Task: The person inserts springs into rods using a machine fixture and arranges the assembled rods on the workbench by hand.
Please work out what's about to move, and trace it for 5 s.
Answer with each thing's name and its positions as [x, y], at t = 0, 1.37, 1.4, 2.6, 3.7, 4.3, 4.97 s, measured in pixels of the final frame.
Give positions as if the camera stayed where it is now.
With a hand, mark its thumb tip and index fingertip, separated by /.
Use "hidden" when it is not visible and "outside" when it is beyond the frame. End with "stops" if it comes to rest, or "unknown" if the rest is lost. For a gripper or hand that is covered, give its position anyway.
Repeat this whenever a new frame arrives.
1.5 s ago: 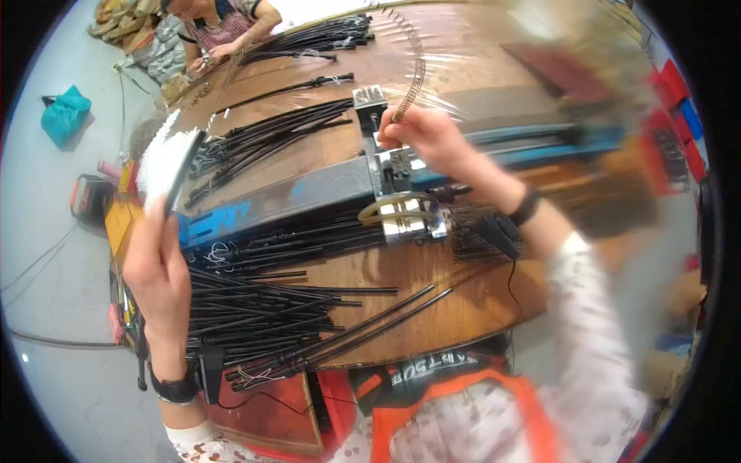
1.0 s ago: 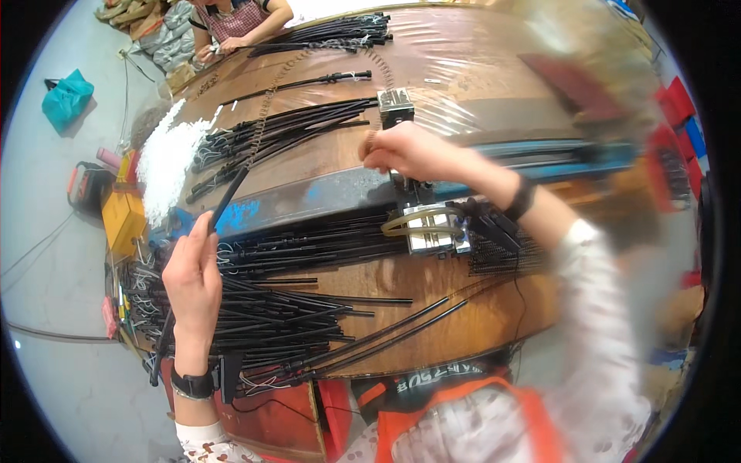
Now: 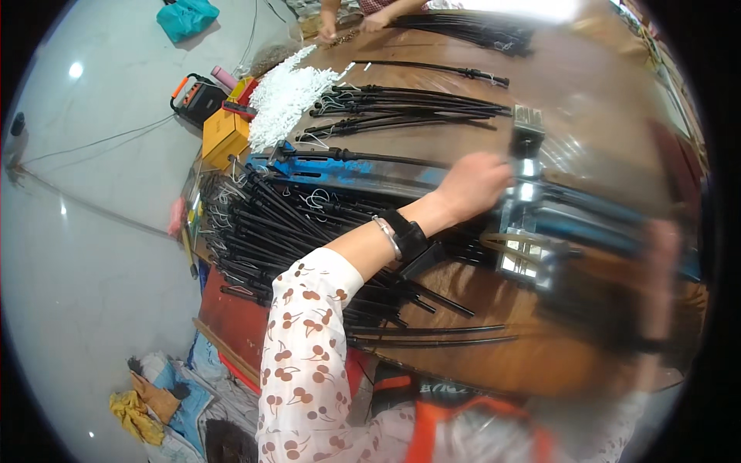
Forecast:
black rod with cord loop: [388, 159] [435, 135] [411, 128] hidden hidden hidden hidden
black rod with cord loop: [419, 344] [419, 344] [419, 344] [322, 133] [371, 145] [408, 156] [428, 161]
left hand: [511, 188]/[503, 181] [447, 144]/[443, 142] [427, 136]/[425, 134] [328, 136]/[334, 111] [488, 167]/[488, 163] [489, 172]/[480, 171] [499, 172]/[491, 172]
right hand: [653, 231]/[654, 224] [528, 323]/[535, 309] [507, 350]/[514, 337] [523, 166]/[520, 159] [659, 230]/[660, 225] [619, 259]/[623, 241] [573, 262]/[578, 248]

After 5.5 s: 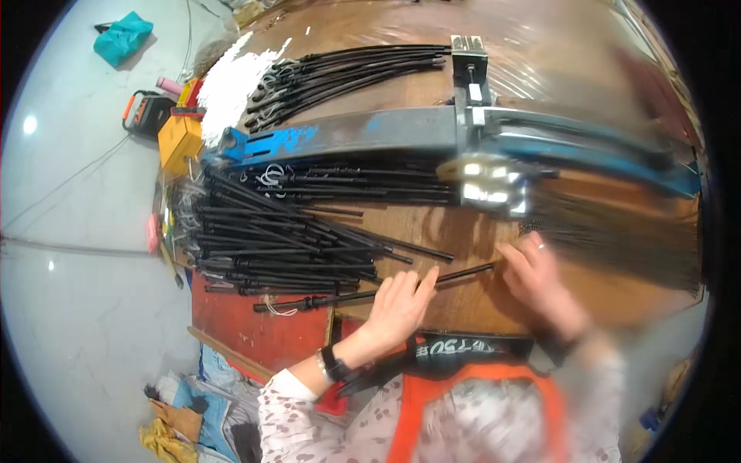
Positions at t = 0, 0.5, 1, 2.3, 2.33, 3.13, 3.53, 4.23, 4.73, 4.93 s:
black rod with cord loop: [373, 294] [329, 197] [256, 162] [335, 119] [344, 117] [399, 99] hidden hidden hidden hidden
left hand: [424, 293]/[435, 267] [367, 181]/[395, 165] [267, 159]/[266, 125] [437, 112]/[429, 111] [439, 112]/[431, 111] [431, 103]/[420, 105] [357, 141]/[355, 123] [300, 277]/[311, 249] [302, 279]/[313, 257] [303, 277]/[314, 257]
right hand: [505, 264]/[497, 248] [594, 198]/[593, 171] [459, 107]/[459, 104] [625, 153]/[623, 136] [621, 161]/[620, 144] [542, 200]/[548, 180] [534, 261]/[531, 246] [542, 252]/[542, 244] [535, 251]/[536, 244] [535, 249]/[536, 243]

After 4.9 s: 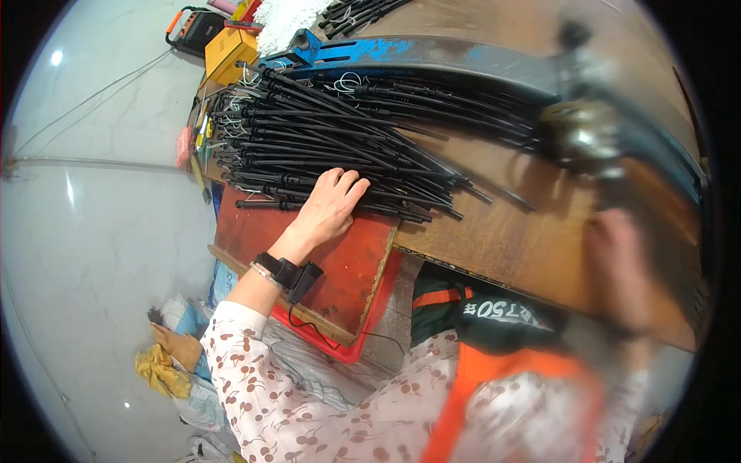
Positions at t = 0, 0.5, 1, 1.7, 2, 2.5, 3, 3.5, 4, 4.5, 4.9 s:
bunch of black rods: [336, 201] [325, 207] [362, 219] [419, 227] [418, 223] [432, 236] stops
left hand: [345, 208]/[364, 187] [351, 208]/[365, 191] [407, 218]/[413, 213] [524, 241]/[532, 206] [507, 234]/[516, 207] [340, 122]/[348, 111] [530, 278]/[559, 259] [532, 290]/[547, 272] [519, 267]/[527, 254] [530, 279]/[538, 264] [500, 257]/[511, 242]
right hand: [596, 230]/[598, 223] [598, 229]/[601, 225] [602, 237]/[607, 234] [586, 266]/[588, 260] [580, 266]/[582, 255] [586, 258]/[592, 256] [580, 275]/[588, 262] [567, 292]/[567, 271] [569, 273]/[572, 259] [565, 282]/[567, 266] [585, 249]/[587, 237]

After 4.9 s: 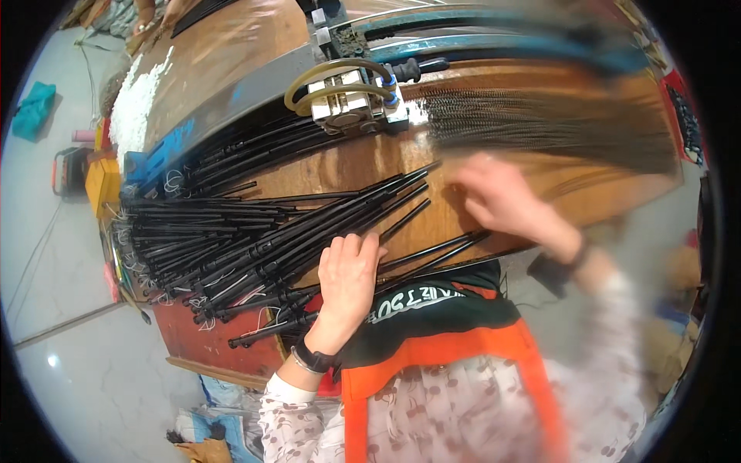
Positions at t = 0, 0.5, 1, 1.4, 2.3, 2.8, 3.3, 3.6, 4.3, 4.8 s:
bunch of black rods: [318, 264] [318, 264] [318, 264] [318, 264] [318, 264] [343, 288] [350, 280] [350, 280] [341, 289] [347, 282]
left hand: [373, 252]/[374, 234] [384, 262]/[412, 227] [393, 260]/[427, 225] [398, 263]/[431, 228] [377, 240]/[375, 230] [396, 254]/[397, 239] [348, 234]/[341, 219] [335, 227]/[329, 212] [404, 258]/[410, 229] [423, 270]/[421, 225]
right hand: [462, 192]/[456, 180] [452, 218]/[449, 205] [463, 222]/[453, 210] [470, 229]/[449, 216] [464, 187]/[459, 176] [462, 224]/[441, 209] [463, 162]/[458, 154] [462, 166]/[444, 150] [457, 232]/[441, 208] [496, 233]/[471, 206]

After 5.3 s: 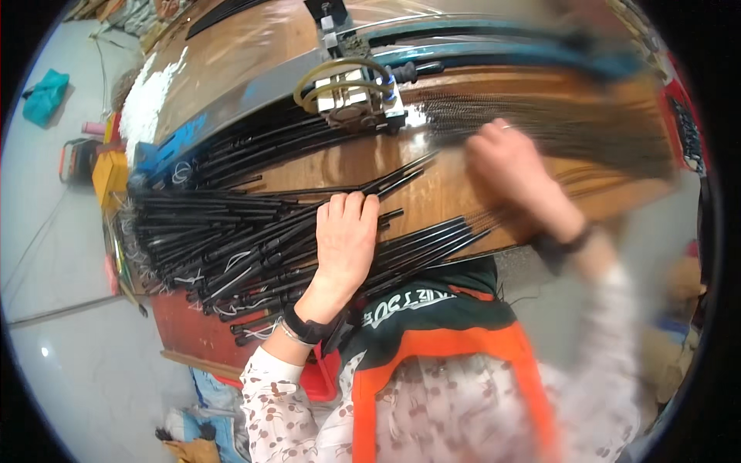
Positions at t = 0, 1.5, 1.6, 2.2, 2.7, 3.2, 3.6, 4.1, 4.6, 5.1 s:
bunch of black rods: [359, 269] [354, 269] [347, 266] [347, 272] [363, 159] [401, 73] [408, 65] [387, 99] [360, 132] [336, 176]
bunch of long coil springs: [573, 185] [558, 189] [546, 191] [560, 188] [594, 170] [605, 124] [608, 109] [609, 115] [581, 117] [568, 139]
left hand: [373, 221]/[374, 204] [418, 260]/[417, 217] [423, 253]/[426, 213] [427, 231]/[428, 224] [444, 148]/[452, 141] [480, 80]/[485, 74] [482, 73]/[488, 69] [474, 95]/[480, 88] [454, 124]/[462, 117] [431, 153]/[439, 146]
right hand: [480, 161]/[482, 155] [487, 225]/[473, 204] [495, 217]/[485, 205] [490, 207]/[486, 193] [513, 160]/[512, 116] [565, 122]/[562, 95] [591, 99]/[591, 93] [593, 99]/[596, 93] [569, 120]/[572, 120] [532, 131]/[533, 113]

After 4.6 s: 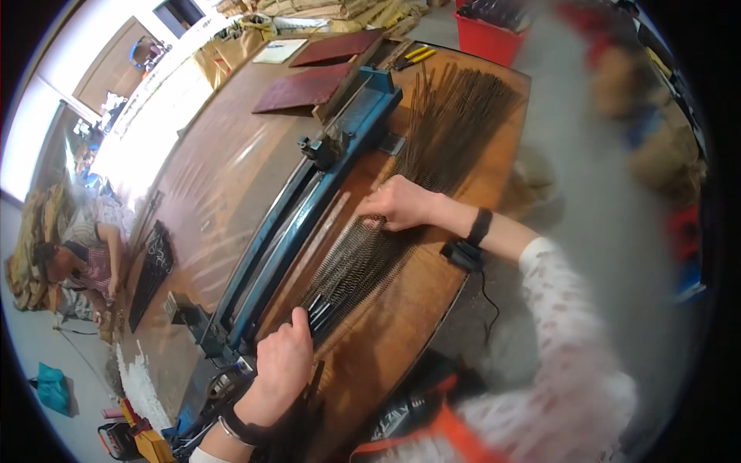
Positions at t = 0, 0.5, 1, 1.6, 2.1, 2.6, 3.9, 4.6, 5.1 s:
bunch of black rods: [257, 382] [267, 410] [265, 449] [331, 457] [322, 456] stops
bunch of long coil springs: [376, 220] [379, 255] [345, 262] [382, 336] stops
black rod with cord loop: hidden hidden hidden [300, 424] [298, 424] [303, 424] [206, 356] [150, 408] [179, 446]
long coil spring: hidden hidden hidden hidden hidden hidden [335, 226] [209, 275] [113, 313]
left hand: [297, 337]/[296, 330] [298, 367]/[298, 361] [264, 425]/[255, 408] [364, 412]/[345, 408] [321, 392]/[314, 386] [321, 406]/[312, 388] [232, 341]/[235, 317] [142, 406]/[133, 393] [169, 445]/[156, 434]
right hand: [376, 227]/[375, 228] [349, 282]/[335, 276] [356, 230]/[347, 222] [361, 316]/[351, 317] [332, 353]/[317, 348] [343, 354]/[315, 360] [322, 251]/[311, 223] [275, 272]/[264, 265] [190, 337]/[190, 331]

